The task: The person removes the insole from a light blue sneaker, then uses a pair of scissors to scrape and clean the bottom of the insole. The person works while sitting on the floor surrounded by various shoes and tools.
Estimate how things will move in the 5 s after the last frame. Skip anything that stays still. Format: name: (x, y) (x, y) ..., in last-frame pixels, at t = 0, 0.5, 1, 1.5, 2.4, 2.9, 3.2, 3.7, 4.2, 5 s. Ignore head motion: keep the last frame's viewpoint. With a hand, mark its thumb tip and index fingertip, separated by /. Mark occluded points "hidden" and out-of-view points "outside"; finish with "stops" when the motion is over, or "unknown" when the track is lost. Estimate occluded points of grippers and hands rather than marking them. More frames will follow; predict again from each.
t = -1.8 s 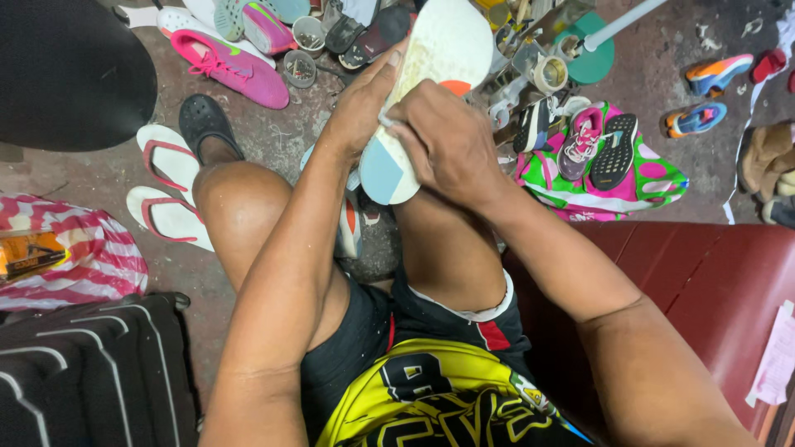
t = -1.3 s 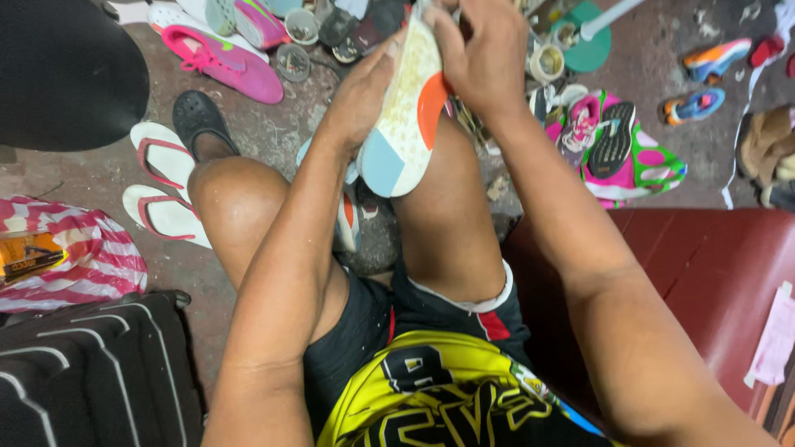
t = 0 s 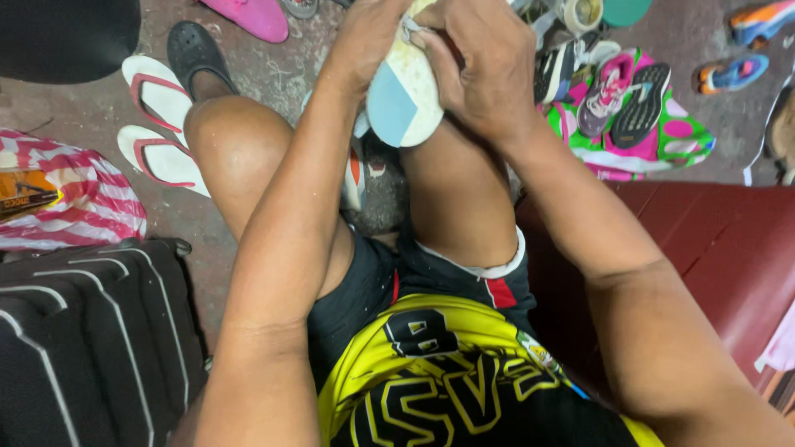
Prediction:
light blue sneaker with white and orange sole: (407, 56) (418, 44) (410, 54) (430, 63) (419, 80) (412, 71) (423, 48) (418, 70) (408, 71) (410, 60)
small grey scrap of cloth: (411, 27) (379, 139) (413, 59) (435, 54) (473, 46) (417, 27) (403, 67) (488, 27) (459, 56) (495, 31)
left hand: outside outside/(414, 6) outside/(409, 6) (417, 11)/outside (427, 99)/(437, 19) (424, 104)/(431, 33) (424, 104)/(431, 3) (428, 70)/(426, 10) (420, 87)/(421, 14) (422, 89)/outside
right hand: (413, 54)/(427, 49) (390, 121)/(391, 110) (417, 66)/(432, 62) unknown

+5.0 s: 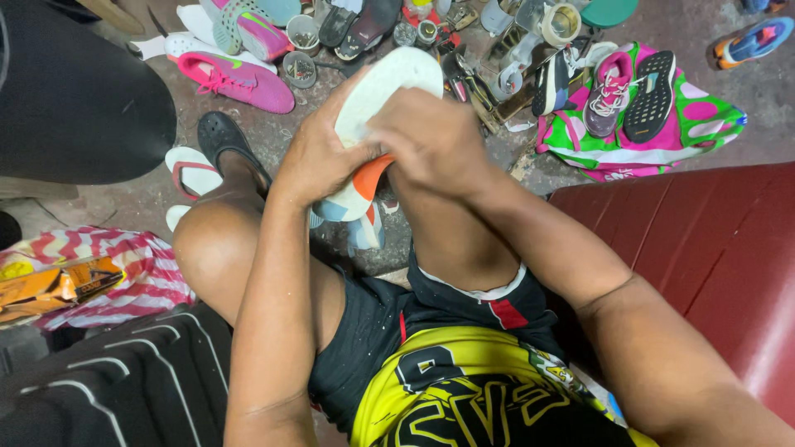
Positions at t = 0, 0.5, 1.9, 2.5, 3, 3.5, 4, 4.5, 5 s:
light blue sneaker with white and orange sole: (366, 127) (383, 136) (275, 111) (242, 96) (290, 132) (295, 126) (316, 127) (348, 199) (350, 268)
small grey scrap of cloth: (426, 94) (442, 77) (437, 122) (531, 63) hidden hidden hidden hidden hidden
dark metal scissors: hidden hidden hidden hidden hidden hidden (476, 93) (481, 77) (403, 168)
left hand: (382, 148)/(366, 72) (385, 154)/(370, 87) (383, 150)/(415, 119) (243, 112)/(203, 85) (255, 110)/(244, 86) (254, 94)/(254, 75) (258, 82)/(277, 66) (327, 130)/(296, 89) (374, 118)/(372, 138)
right hand: (384, 110)/(383, 102) (433, 96)/(437, 89) (451, 114)/(446, 106) (538, 60)/(536, 60) (471, 147)/(477, 136) (460, 113)/(478, 105) (479, 112)/(487, 102) (492, 70)/(491, 86) (429, 152)/(425, 164)

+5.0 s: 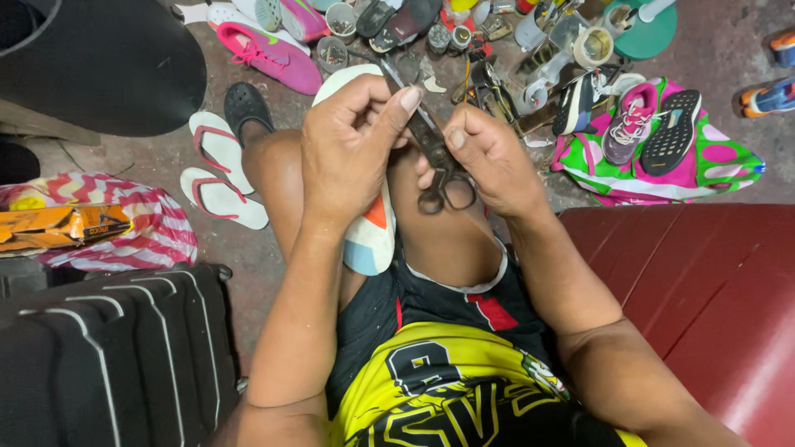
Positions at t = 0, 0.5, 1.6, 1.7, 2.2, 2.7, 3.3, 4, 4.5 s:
light blue sneaker with white and orange sole: (370, 205) (370, 205) (357, 174) (358, 174) (360, 177) (358, 176) (351, 180) (346, 175) (353, 180)
dark metal scissors: (429, 143) (437, 164) (466, 74) (434, 119) (409, 119) (398, 106) (378, 106) (387, 104) (356, 82)
left hand: (412, 92)/(406, 111) (398, 107)/(405, 103) (354, 101)/(360, 93) (358, 102)/(363, 93) (363, 103)/(365, 94) (355, 96)/(364, 87) (280, 84)/(343, 67) (353, 170)/(313, 135) (370, 182)/(352, 142)
right hand: (453, 133)/(447, 146) (452, 123)/(462, 116) (473, 96)/(476, 84) (442, 115)/(459, 103) (405, 133)/(431, 128) (398, 130)/(416, 120) (389, 117)/(402, 107) (393, 117)/(405, 103) (356, 110)/(369, 97)

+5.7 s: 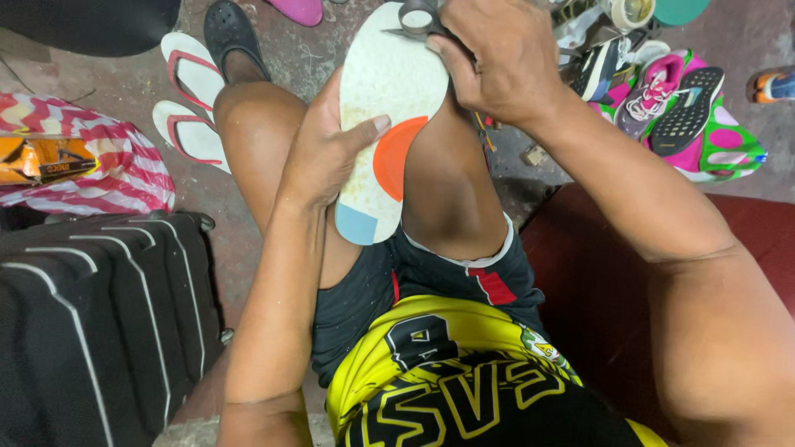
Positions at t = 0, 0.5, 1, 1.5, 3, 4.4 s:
light blue sneaker with white and orange sole: (385, 124) (384, 126) (380, 129) (387, 116) (393, 111) (404, 112)
dark metal scissors: (435, 27) (440, 93) (449, 80) (427, 6) (483, 64) (484, 92)
left hand: (388, 125)/(383, 63) (389, 126)/(382, 62) (416, 171)/(326, 81) (396, 190)/(321, 76) (382, 182)/(339, 73) (409, 159)/(374, 45)
right hand: (430, 63)/(449, 53) (442, 91)/(460, 79) (442, 97)/(465, 85) (440, 29)/(448, 9) (476, 98)/(497, 89) (480, 96)/(506, 92)

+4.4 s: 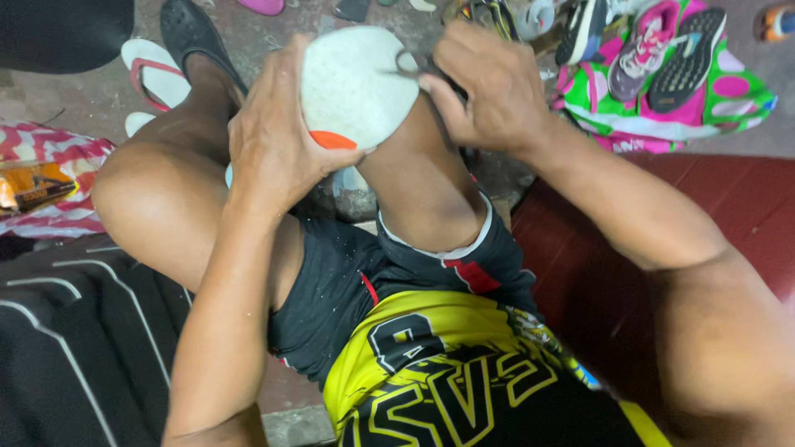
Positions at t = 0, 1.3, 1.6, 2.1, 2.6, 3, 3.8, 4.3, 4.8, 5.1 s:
light blue sneaker with white and orange sole: (348, 99) (352, 111) (348, 106) (358, 113) (366, 111) (364, 115) (360, 115) (348, 112) (349, 111) (369, 107)
dark metal scissors: (429, 67) (400, 58) (421, 92) (410, 66) (415, 73) (419, 78) (427, 97) (413, 113) (411, 130) (472, 49)
left hand: (364, 149)/(298, 30) (372, 165)/(326, 38) (371, 163)/(325, 31) (374, 168)/(339, 40) (379, 168)/(350, 34) (375, 166)/(341, 39) (396, 158)/(313, 59) (399, 153)/(292, 61) (399, 156)/(295, 55) (405, 144)/(337, 38)
right hand: (426, 73)/(453, 65) (414, 83)/(434, 70) (420, 102)/(438, 87) (416, 79)/(434, 67) unknown

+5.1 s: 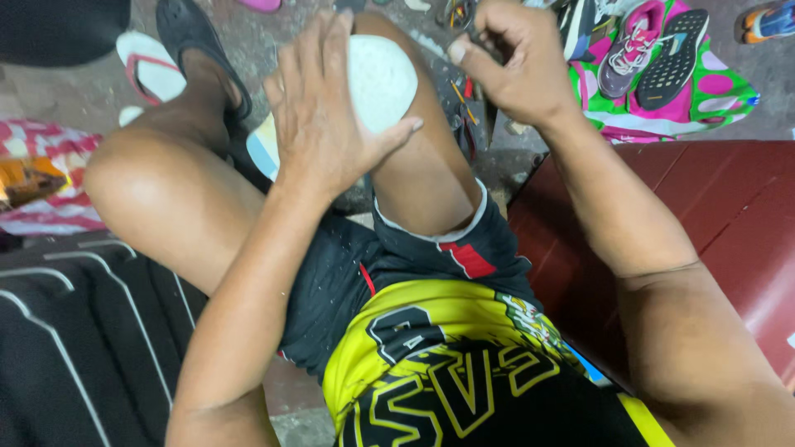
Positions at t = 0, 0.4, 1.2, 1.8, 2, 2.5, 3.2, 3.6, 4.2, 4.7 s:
light blue sneaker with white and orange sole: (370, 87) (362, 108) (358, 111) (276, 146) (269, 153) (270, 167) (288, 143) (293, 136) (294, 145) (286, 186)
dark metal scissors: (472, 31) (438, 68) (440, 74) (433, 39) (368, 46) (287, 106) (336, 121) (337, 113) (339, 124) (357, 63)
left hand: (405, 127)/(340, 14) (385, 144)/(354, 50) (380, 145)/(338, 54) (283, 185)/(227, 100) (248, 190)/(211, 100) (290, 187)/(245, 116) (309, 149)/(266, 94) (316, 148)/(271, 85) (319, 161)/(280, 100) (210, 181)/(225, 95)
right hand: (456, 47)/(494, 51) (428, 79)/(459, 69) (424, 92)/(454, 86) (413, 60)/(423, 52) (342, 71)/(360, 63) (272, 129)/(299, 111) (322, 136)/(345, 118) (325, 133)/(351, 117) (332, 142)/(357, 124) (335, 90)/(355, 88)

